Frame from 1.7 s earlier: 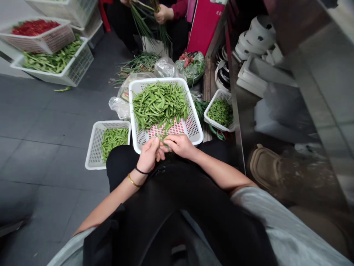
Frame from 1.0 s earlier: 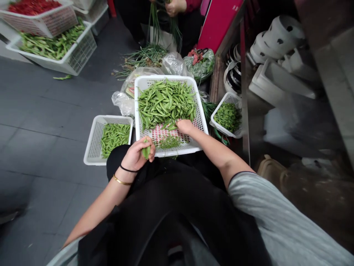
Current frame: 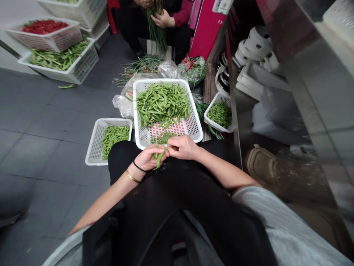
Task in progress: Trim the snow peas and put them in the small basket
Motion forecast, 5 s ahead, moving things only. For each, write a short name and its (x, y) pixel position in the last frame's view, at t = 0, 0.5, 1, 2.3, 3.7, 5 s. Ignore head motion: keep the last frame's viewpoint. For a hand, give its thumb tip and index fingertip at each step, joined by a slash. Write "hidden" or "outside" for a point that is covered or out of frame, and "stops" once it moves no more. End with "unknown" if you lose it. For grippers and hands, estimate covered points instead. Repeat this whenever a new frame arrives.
handful of snow peas: (159, 157) (146, 142) (143, 138) (156, 154) (141, 142) (148, 148)
left hand: (164, 150)/(166, 154) (157, 140)/(157, 140) (148, 134)/(145, 136) (162, 149)/(159, 150) (153, 139)/(151, 141) (151, 147)/(158, 139)
right hand: (169, 148)/(172, 152) (168, 145)/(169, 146) (168, 137)/(169, 141) (163, 146)/(165, 145) (165, 147)/(167, 149) (178, 134)/(179, 136)

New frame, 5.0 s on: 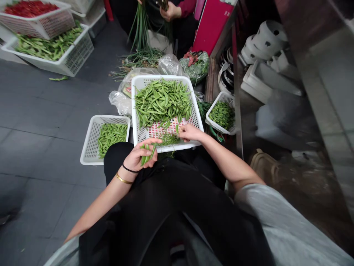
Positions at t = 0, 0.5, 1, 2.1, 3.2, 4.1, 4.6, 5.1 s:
handful of snow peas: (147, 154) (158, 157) (153, 153) (141, 143) (154, 151) (160, 158) (146, 148) (142, 149)
left hand: (151, 153)/(159, 144) (167, 155)/(162, 153) (161, 148)/(153, 149) (143, 139)/(148, 137) (162, 145)/(163, 145) (170, 161)/(164, 163) (153, 145)/(154, 144) (149, 144)/(150, 142)
right hand: (179, 136)/(180, 138) (171, 156)/(173, 156) (178, 144)/(179, 146) (175, 127)/(171, 126) (166, 150)/(169, 154) (167, 156)/(169, 153) (172, 141)/(173, 145) (169, 126)/(167, 124)

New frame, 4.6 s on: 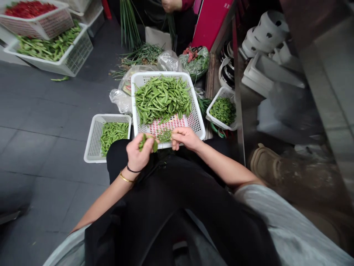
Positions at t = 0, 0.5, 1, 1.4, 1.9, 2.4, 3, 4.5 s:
handful of snow peas: (146, 143) (143, 144) (158, 146) (157, 150) (158, 149) (157, 151) (145, 145) (147, 156)
left hand: (152, 140)/(154, 139) (149, 140)/(151, 138) (169, 147)/(163, 147) (167, 150)/(166, 146) (167, 148)/(162, 149) (167, 153)/(167, 151) (159, 148)/(157, 140) (160, 155)/(155, 151)
right hand: (172, 136)/(173, 140) (169, 123)/(167, 121) (164, 140)/(167, 144) (168, 142)/(167, 142) (171, 147)/(173, 151) (167, 142)/(169, 146) (165, 148)/(168, 150) (165, 157)/(166, 158)

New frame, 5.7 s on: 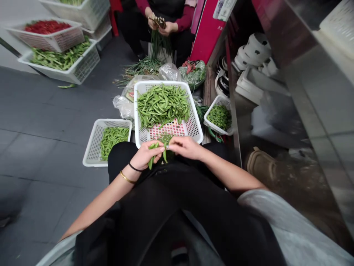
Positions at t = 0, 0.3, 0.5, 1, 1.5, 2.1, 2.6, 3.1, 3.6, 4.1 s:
handful of snow peas: (157, 153) (156, 157) (154, 154) (154, 153) (146, 142) (132, 139) (142, 146) (155, 160) (151, 150) (142, 148)
left hand: (167, 148)/(164, 148) (168, 153)/(163, 155) (163, 148)/(159, 151) (162, 148)/(158, 151) (157, 141)/(153, 139) (142, 130)/(138, 134) (154, 140)/(151, 142) (165, 156)/(165, 156) (157, 141)/(156, 144) (152, 147)/(151, 142)
right hand: (168, 150)/(170, 151) (168, 147)/(171, 150) (174, 143)/(176, 147) (168, 145)/(173, 151) (165, 147)/(167, 149) (173, 138)/(176, 137) (179, 128)/(180, 130) (168, 149)/(169, 151) (174, 137)/(176, 142) (165, 152)/(169, 155)

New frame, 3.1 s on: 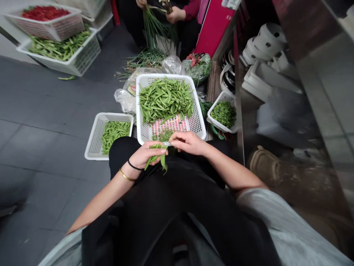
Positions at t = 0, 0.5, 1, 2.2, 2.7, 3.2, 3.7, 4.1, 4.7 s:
handful of snow peas: (157, 156) (153, 146) (143, 144) (143, 142) (155, 146) (156, 147) (157, 152) (147, 141) (156, 149)
left hand: (167, 153)/(167, 152) (159, 137)/(158, 140) (154, 143)/(153, 138) (150, 136)/(151, 139) (165, 142)/(161, 145) (161, 140)/(164, 143) (166, 146)/(166, 150) (155, 134)/(153, 136) (168, 148)/(166, 148)
right hand: (170, 145)/(171, 147) (176, 134)/(179, 139) (167, 149)/(171, 151) (176, 122)/(175, 121) (166, 151)/(170, 151) (169, 139)/(173, 143) (168, 139)/(172, 142) (179, 135)/(179, 133) (166, 142)/(170, 144)

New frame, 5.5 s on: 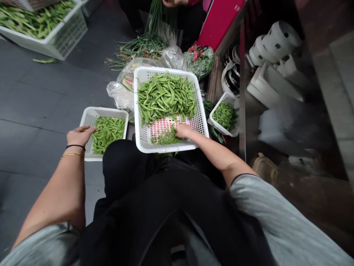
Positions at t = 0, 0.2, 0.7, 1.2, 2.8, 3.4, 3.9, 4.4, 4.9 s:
single snow pea pod: hidden hidden hidden (170, 142) (157, 137) (162, 141) (171, 143) (167, 157) (152, 135)
left hand: (99, 126)/(93, 129) (113, 127)/(114, 127) (167, 141)/(165, 142) (174, 139)/(172, 139) (161, 134)/(159, 136) (167, 138)/(165, 143) (174, 138)/(170, 143) (175, 149)/(175, 155) (154, 125)/(154, 131)
right hand: (176, 135)/(178, 132) (179, 131)/(181, 132) (171, 128)/(174, 129) (174, 133)/(178, 139) (178, 125)/(177, 125) (175, 125)/(177, 121) (174, 149)/(174, 150) (189, 139)/(187, 139) (181, 141)/(184, 143)

